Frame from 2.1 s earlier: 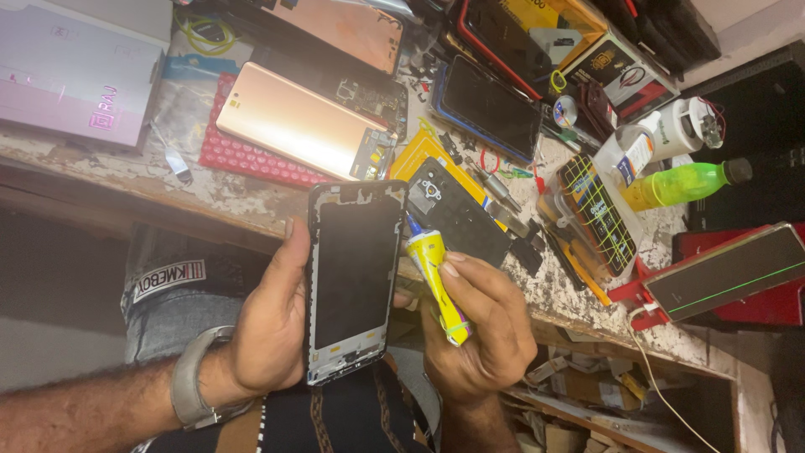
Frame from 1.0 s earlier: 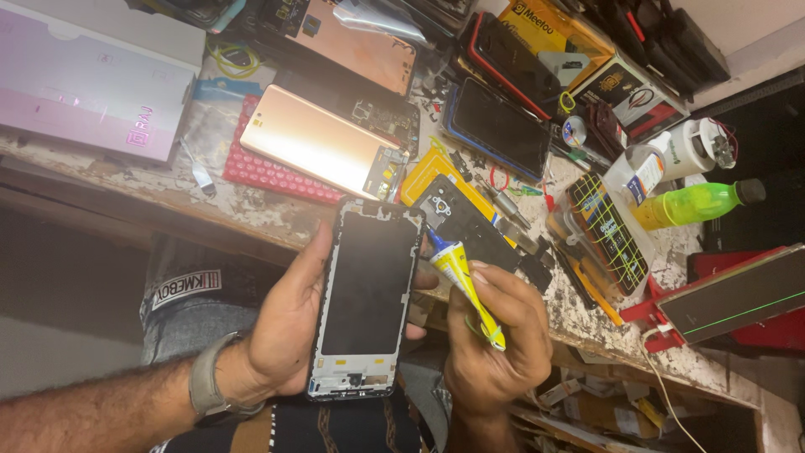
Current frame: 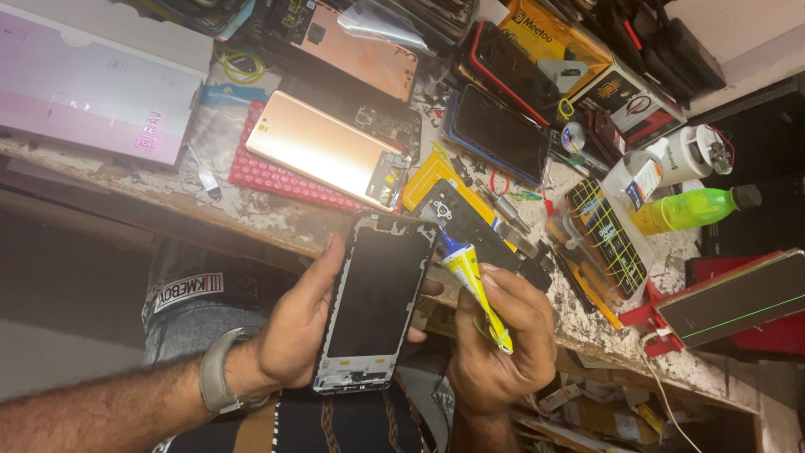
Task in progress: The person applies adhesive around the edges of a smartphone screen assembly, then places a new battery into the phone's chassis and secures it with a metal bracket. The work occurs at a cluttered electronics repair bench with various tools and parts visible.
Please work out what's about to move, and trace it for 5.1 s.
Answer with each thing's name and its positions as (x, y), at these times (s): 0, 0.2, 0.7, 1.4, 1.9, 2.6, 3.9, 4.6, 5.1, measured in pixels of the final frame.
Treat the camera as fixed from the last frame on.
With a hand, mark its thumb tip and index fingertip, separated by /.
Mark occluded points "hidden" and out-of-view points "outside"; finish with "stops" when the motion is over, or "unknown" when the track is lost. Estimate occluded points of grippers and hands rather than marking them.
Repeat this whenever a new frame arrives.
yellow glue tube with blue nozzle: (472, 283) (475, 286) (474, 279) (479, 280) (479, 281) (441, 277) (442, 277) (458, 279) (450, 280)
right hand: (463, 286)/(484, 283) (466, 289)/(488, 285) (465, 285)/(483, 279) (470, 285)/(489, 281) (470, 285)/(487, 281) (435, 285)/(453, 275) (437, 287)/(453, 275) (450, 287)/(468, 278) (443, 290)/(460, 279)

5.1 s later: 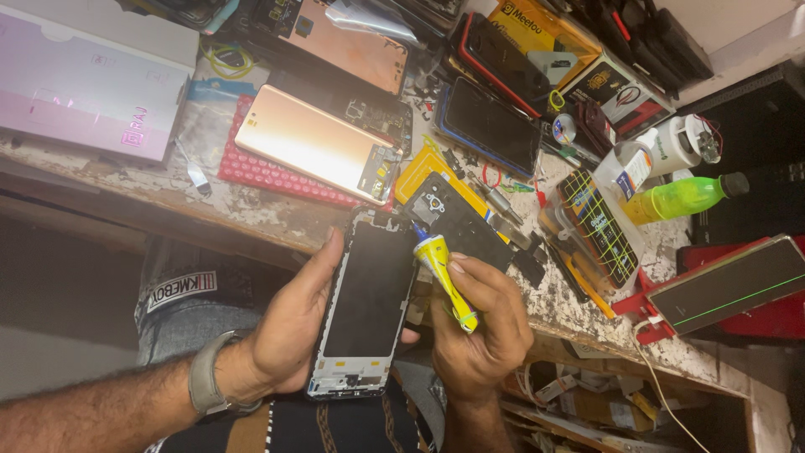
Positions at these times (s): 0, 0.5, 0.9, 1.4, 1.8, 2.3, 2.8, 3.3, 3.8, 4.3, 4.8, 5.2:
phone chassis: (365, 303) (364, 304) (339, 288) (348, 288) (352, 291) (351, 293) (353, 293) (354, 295) (356, 295) (302, 257) (222, 239) (193, 246)
yellow glue tube with blue nozzle: (441, 272) (461, 276) (561, 269) (470, 284) (466, 283) (464, 281) (464, 281) (464, 281) (463, 272) (501, 181) (497, 176) (497, 176)
left hand: (330, 236)/(405, 254) (327, 229)/(409, 247) (295, 207)/(386, 222) (301, 208)/(395, 213) (308, 211)/(401, 223) (308, 211)/(402, 226) (304, 212)/(402, 225) (308, 214)/(407, 240) (311, 220)/(401, 245) (223, 174)/(347, 181) (83, 178)/(257, 170) (39, 191)/(226, 164)
right hand: (435, 282)/(452, 271) (457, 282)/(476, 277) (556, 280)/(560, 265) (470, 295)/(484, 284) (464, 294)/(478, 284) (464, 294)/(476, 284) (464, 292)/(477, 282) (466, 290)/(472, 279) (463, 280)/(492, 257) (503, 179)/(517, 172) (356, 187)/(369, 113) (325, 190)/(328, 95)

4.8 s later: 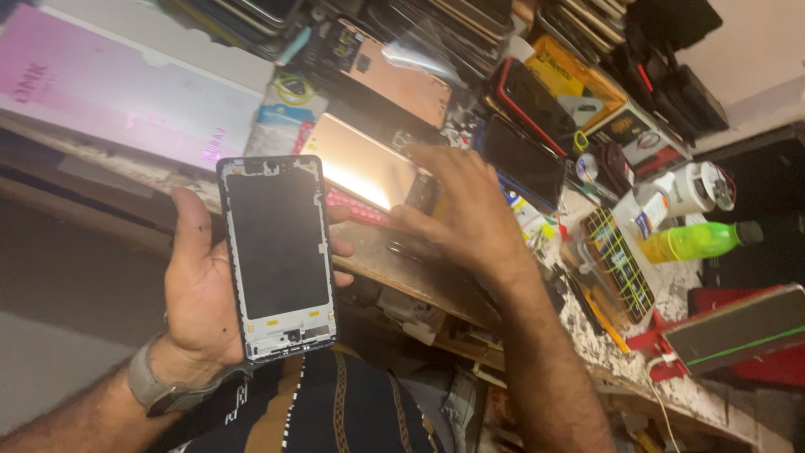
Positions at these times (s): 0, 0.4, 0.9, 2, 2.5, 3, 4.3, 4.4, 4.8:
phone chassis: (278, 255) (253, 259) (263, 255) (300, 242) (322, 221) (332, 236) (353, 250) stops
replacement display with copper back: (369, 165) (361, 165) (366, 167) (524, 190) (507, 263) (470, 261) (411, 258) (409, 258) (404, 256)
left hand: (170, 191)/(315, 195) (134, 201)/(288, 187) (149, 193)/(298, 184) (241, 188)/(328, 187) (248, 180)/(346, 179) (263, 194)/(355, 184) (316, 213)/(393, 207) (319, 214)/(396, 210) (323, 218)/(400, 216)
right hand: (396, 216)/(414, 151) (367, 216)/(379, 131) (363, 209)/(382, 130) (574, 193)/(532, 146) (570, 259)/(498, 229) (462, 291)/(489, 240) (401, 299)/(434, 253) stops

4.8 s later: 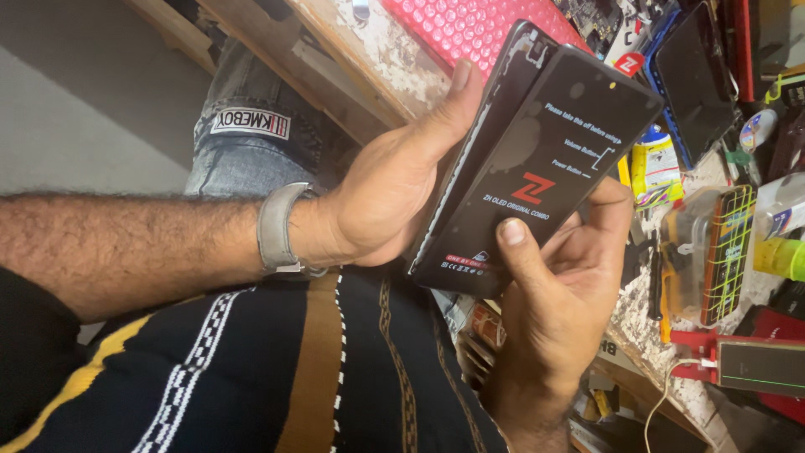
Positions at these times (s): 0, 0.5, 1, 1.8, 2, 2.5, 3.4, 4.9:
phone chassis: (475, 148) (479, 159) (488, 162) (476, 165) (476, 166) (484, 188) (621, 203) (782, 173)
replacement display with copper back: (538, 174) (532, 172) (522, 167) (534, 182) (533, 186) (549, 199) (620, 240) (774, 204)
left hand: (460, 77)/(561, 115) (463, 87)/(558, 115) (462, 89)/(559, 117) (473, 89)/(541, 131) (480, 81)/(543, 118) (490, 102)/(544, 145) (705, 200)/(640, 141) outside
right hand: (507, 225)/(571, 179) (503, 222)/(565, 175) (493, 218)/(559, 172) (505, 226)/(567, 187) (506, 228)/(568, 190) (527, 237)/(579, 187) (614, 261)/(624, 194) (711, 247)/(779, 187)

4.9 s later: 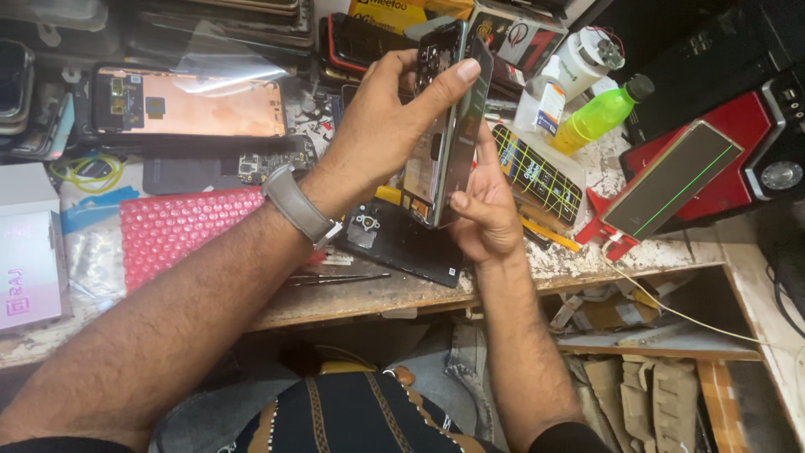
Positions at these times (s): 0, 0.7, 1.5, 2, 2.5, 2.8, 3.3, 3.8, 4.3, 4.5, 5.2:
phone chassis: (436, 123) (437, 130) (399, 145) (385, 151) (383, 163) (372, 182) (360, 193) (361, 186) (344, 185) (337, 184) (331, 187)
replacement display with copper back: (465, 132) (458, 129) (403, 142) (388, 151) (385, 163) (373, 182) (360, 193) (361, 186) (342, 186) (335, 185) (329, 189)
left hand: (466, 75)/(430, 71) (431, 72)/(445, 70) (338, 71)/(425, 68) (320, 91)/(412, 79) (311, 95)/(365, 45) (295, 98)/(333, 50) (292, 109)/(331, 71) (313, 126)/(330, 89) (321, 139)/(310, 107) (308, 140)/(300, 108) (302, 147)/(286, 108)
right hand: (453, 198)/(470, 111) (435, 205)/(476, 110) (388, 212)/(450, 134) (365, 230)/(428, 153) (376, 265)/(427, 182) (383, 275)/(424, 198) (382, 287)/(409, 212) (397, 268)/(410, 217) (393, 264)/(397, 232) (382, 270)/(394, 233) (399, 257)/(397, 247)

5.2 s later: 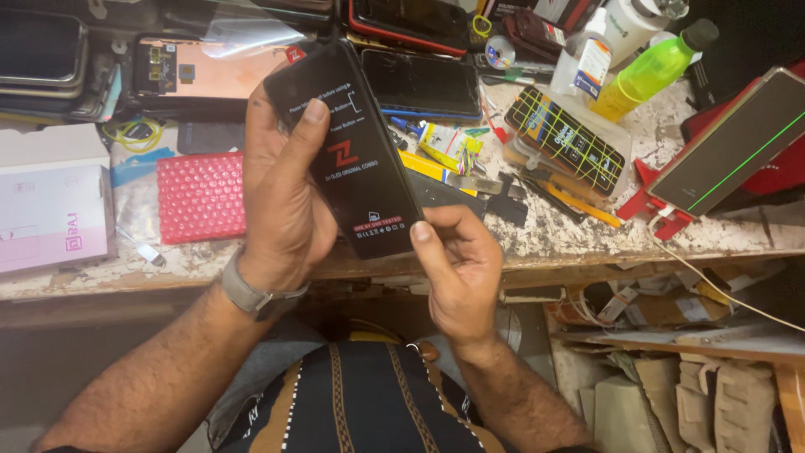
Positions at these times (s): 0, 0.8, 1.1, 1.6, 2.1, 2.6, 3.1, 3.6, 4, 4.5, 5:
phone chassis: (348, 151) (343, 154) (341, 157) (353, 166) (356, 163) (339, 180) (334, 183) (323, 182) (321, 185) (296, 171) (223, 211)
replacement display with copper back: (346, 154) (342, 156) (339, 158) (353, 167) (357, 166) (340, 183) (333, 186) (319, 184) (317, 187) (291, 178) hidden
left hand: (315, 105)/(303, 66) (314, 111)/(292, 72) (313, 115)/(290, 74) (317, 121)/(316, 81) (314, 127)/(324, 74) (276, 109)/(290, 92) (263, 104)/(275, 91) (232, 103)/(253, 94) (226, 109)/(248, 100) (328, 184)/(302, 118) (247, 219)/(238, 123)
right hand: (420, 229)/(419, 218) (413, 222)/(411, 215) (407, 218)/(409, 207) (405, 208)/(405, 199) (409, 213)/(410, 203) (396, 220)/(398, 209) (392, 224)/(393, 215) (388, 224)/(389, 206) (392, 224)/(393, 215) (348, 229)/(348, 216) (389, 230)/(389, 215)

